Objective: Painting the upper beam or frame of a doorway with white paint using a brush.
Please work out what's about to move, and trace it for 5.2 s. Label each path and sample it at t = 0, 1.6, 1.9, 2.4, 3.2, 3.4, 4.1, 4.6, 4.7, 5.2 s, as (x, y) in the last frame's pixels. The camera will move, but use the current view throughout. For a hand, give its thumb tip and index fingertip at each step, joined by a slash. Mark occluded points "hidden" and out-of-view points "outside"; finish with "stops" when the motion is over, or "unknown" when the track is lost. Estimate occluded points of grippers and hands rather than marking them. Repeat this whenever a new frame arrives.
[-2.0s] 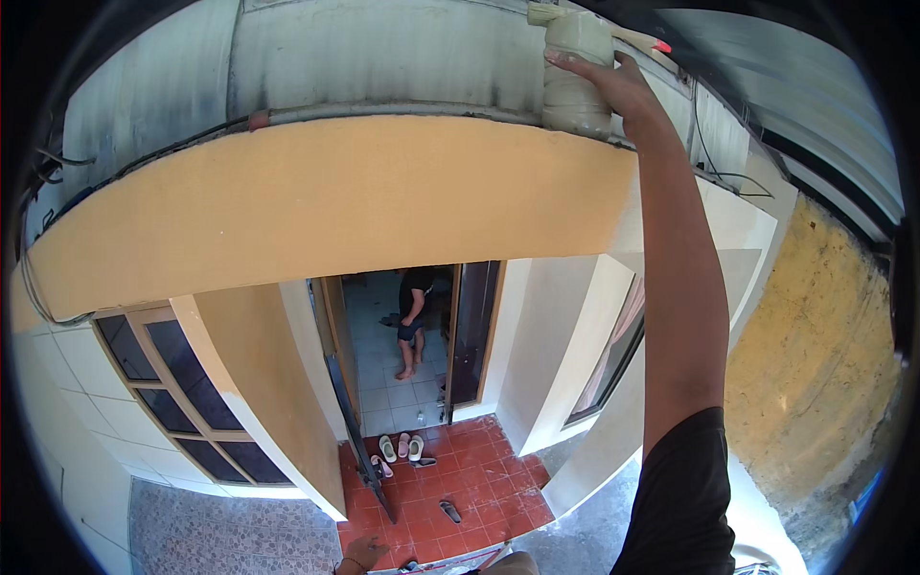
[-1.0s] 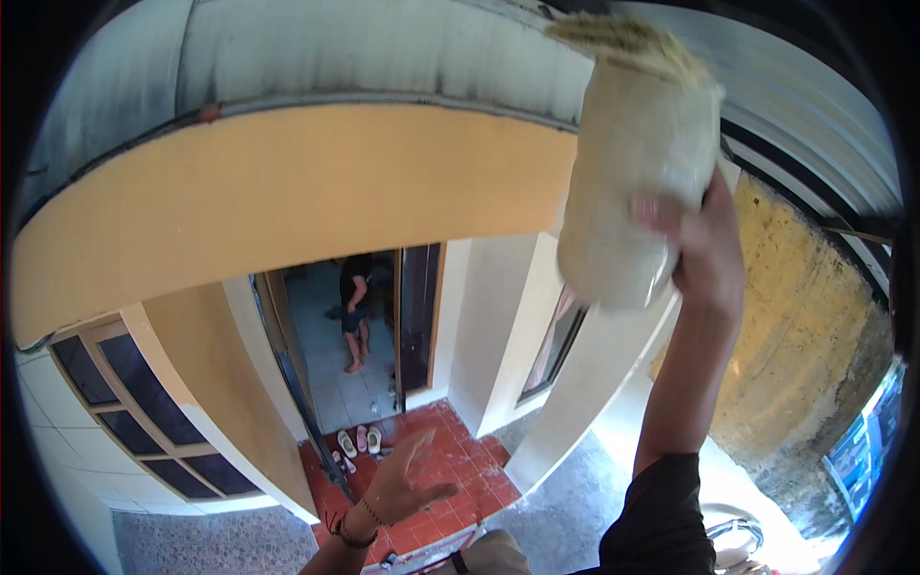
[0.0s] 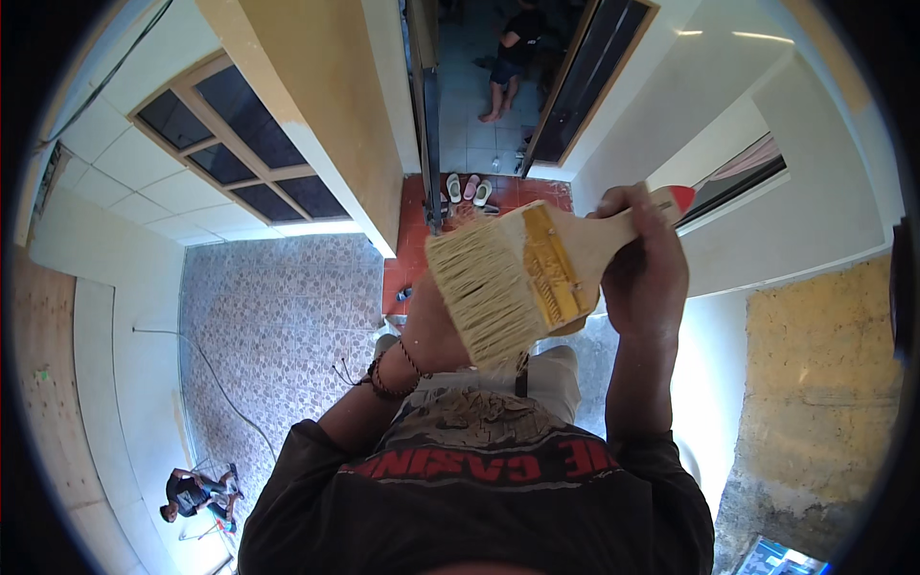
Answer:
cut plastic bottle paint container: (553, 328) (366, 242) (360, 245) (359, 213) (362, 215) (364, 216) (368, 197) (359, 212) (354, 210) (346, 224)
wooden paintbrush with red tip: (553, 263) (368, 260) (357, 269) (369, 206) (333, 209) (345, 222) (352, 198) (362, 182) (351, 176) (349, 181)
left hand: (508, 331)/(496, 259) (397, 242)/(329, 189) (385, 237)/(309, 193) (396, 226)/(292, 192) (405, 254)/(325, 188) (408, 275)/(343, 187) (415, 269)/(357, 175) (403, 273)/(334, 178) (397, 272)/(326, 177) (385, 275)/(312, 185)
right hand: (653, 194)/(603, 200) (386, 279)/(351, 246) (385, 272)/(342, 256) (340, 187)/(378, 164) (348, 229)/(342, 193) (393, 259)/(359, 241) (418, 271)/(384, 238) (389, 178)/(382, 118) (366, 127)/(370, 75) (347, 96)/(347, 82)

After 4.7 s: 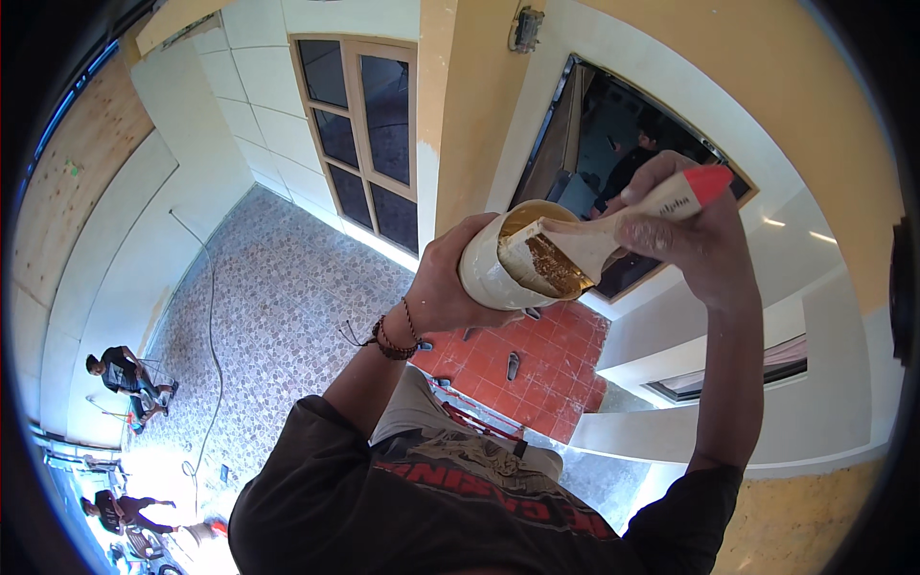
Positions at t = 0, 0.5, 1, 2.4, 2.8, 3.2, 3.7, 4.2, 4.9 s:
cut plastic bottle paint container: (517, 257) (507, 264) (546, 264) (578, 326) (560, 317) (553, 320) (541, 320) (532, 321) (522, 324)
wooden paintbrush with red tip: (586, 244) (559, 241) (662, 261) hidden hidden hidden (823, 116) hidden hidden
left hand: (521, 317)/(511, 222) (510, 315)/(502, 221) (536, 329)/(542, 229) (556, 387)/(585, 310) (542, 379)/(568, 302) (535, 381)/(558, 304) (524, 380)/(548, 306) (516, 381)/(538, 307) (508, 383)/(531, 309)
right hand: (618, 227)/(625, 198) (597, 195)/(590, 181) (678, 270)/(694, 252) unknown

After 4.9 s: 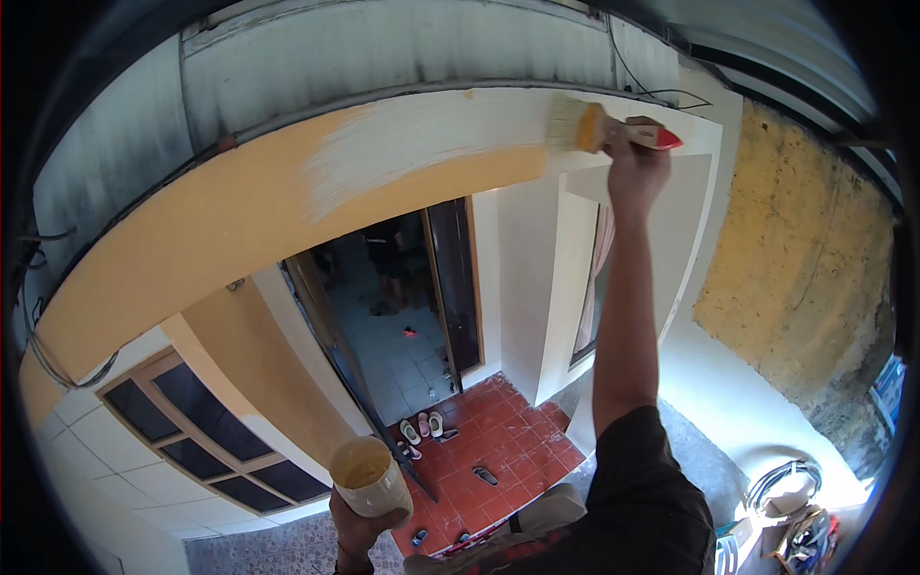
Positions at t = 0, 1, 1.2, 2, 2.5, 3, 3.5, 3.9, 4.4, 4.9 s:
cut plastic bottle paint container: (371, 479) (368, 484) (372, 481) (375, 480) (379, 480) (370, 485) (361, 490) (354, 493) (356, 488) (377, 469)
wooden paintbrush with red tip: (607, 129) (526, 119) (525, 111) (529, 119) (266, 211) (534, 135) (285, 163) (302, 164) (544, 173) (421, 229)
right hand: (604, 119)/(612, 116) (522, 106)/(535, 106) (524, 106)/(542, 97) (544, 110)/(561, 105) (266, 244)/(250, 222) (516, 125)/(533, 117) (288, 169)/(290, 152) (293, 204)/(280, 172) (553, 171)/(563, 169) (430, 237)/(436, 222)

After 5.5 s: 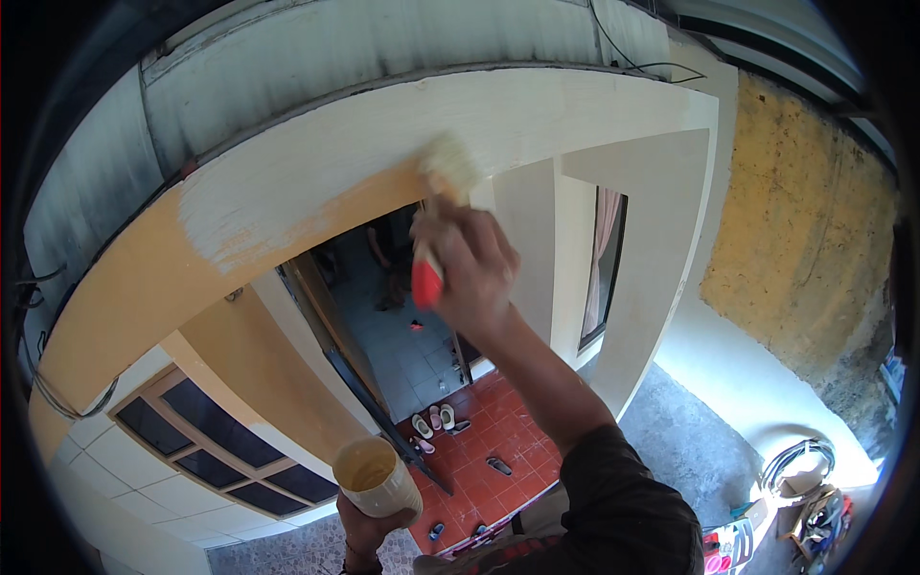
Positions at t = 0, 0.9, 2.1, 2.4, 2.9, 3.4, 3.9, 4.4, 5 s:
cut plastic bottle paint container: (375, 479) (380, 477) (374, 485) (368, 491) (349, 497) (357, 504) (350, 497) (364, 496) (382, 483)
wooden paintbrush with red tip: (440, 208) (616, 167) (451, 191) (414, 220) (567, 193) (286, 270) (185, 341) (264, 192) (661, 138)
left hand: (415, 513)/(376, 464) (419, 512)/(381, 463) (417, 520)/(376, 470) (410, 524)/(368, 477) (395, 529)/(349, 483) (403, 532)/(354, 488) (394, 527)/(346, 487) (407, 525)/(360, 482) (418, 513)/(380, 468)
right hand: (457, 217)/(446, 206) (615, 166)/(624, 164) (469, 200)/(480, 193) (397, 260)/(396, 250) (538, 197)/(547, 188) (298, 286)/(300, 280) (195, 352)/(190, 342) (260, 238)/(242, 209) (640, 141)/(644, 130)

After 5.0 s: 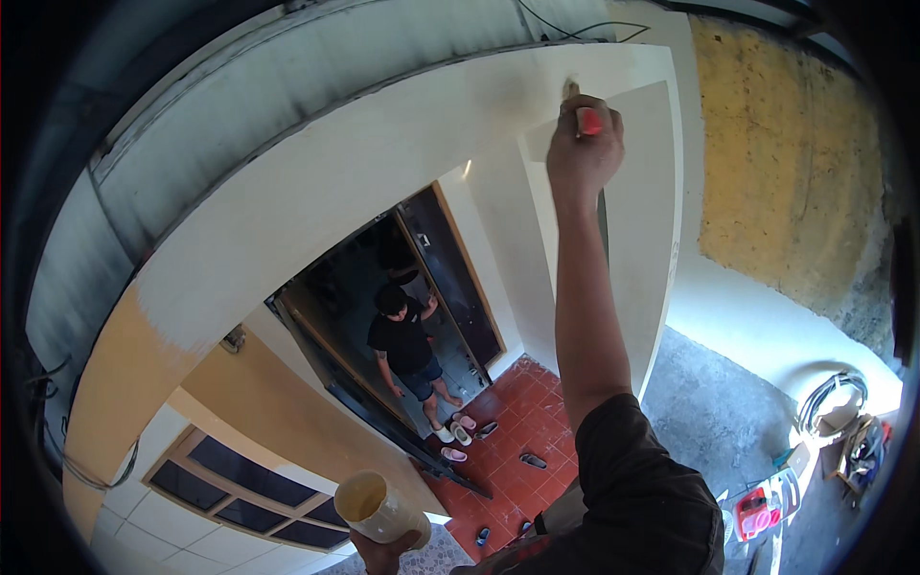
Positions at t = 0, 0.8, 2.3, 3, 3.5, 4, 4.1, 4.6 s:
cut plastic bottle paint container: (379, 510) (394, 479) (416, 468) (414, 467) (386, 489) (304, 517) (286, 523) (277, 539)
wooden paintbrush with red tip: (579, 105) (442, 104) (543, 107) (540, 79) (364, 213) (290, 396) (276, 420) (249, 468)
left hand: (418, 535)/(376, 496) (452, 514)/(411, 457) (458, 500)/(410, 453) (456, 500)/(407, 452) (431, 508)/(375, 467) (346, 532)/(284, 516) (325, 535)/(263, 527) (312, 544)/(250, 545)
right hand: (557, 115)/(557, 102) (476, 120)/(467, 102) (560, 111)/(567, 101) (562, 74)/(567, 70) (381, 215)/(384, 212) (296, 378)/(290, 349) (272, 397)/(268, 368) (234, 445)/(221, 422)

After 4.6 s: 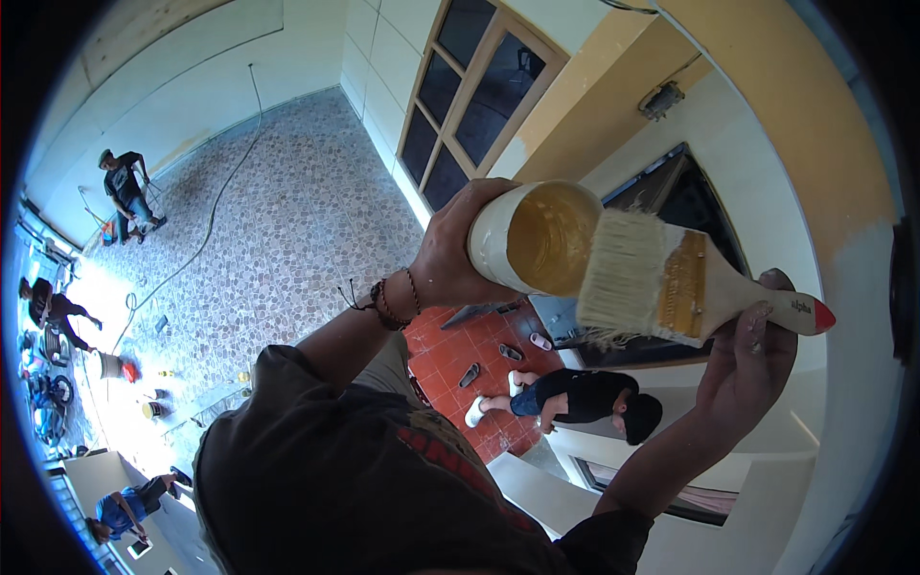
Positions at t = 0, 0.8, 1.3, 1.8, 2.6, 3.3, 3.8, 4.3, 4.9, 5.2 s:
cut plastic bottle paint container: (535, 239) (542, 235) (530, 260) (531, 276) (535, 270) (545, 283) (547, 267) (556, 269) (557, 288) (550, 293)
wooden paintbrush with red tip: (693, 287) (649, 249) (642, 271) (628, 276) (627, 285) (631, 326) (627, 307) (625, 301) (658, 314) (635, 302)
left hand: (524, 286)/(521, 189) (532, 283)/(528, 185) (522, 294)/(521, 211) (531, 295)/(521, 217) (536, 302)/(520, 205) (538, 304)/(536, 212) (532, 330)/(542, 231) (537, 335)/(556, 241) (530, 326)/(553, 235) (530, 310)/(553, 234)
right hand: (751, 318)/(760, 277) (692, 239)/(709, 222) (684, 252)/(703, 234) (583, 277)/(610, 267) (589, 291)/(614, 268) (610, 339)/(620, 317) (624, 337)/(630, 314) (606, 343)/(627, 307) (646, 333)/(662, 303) (622, 324)/(639, 285)

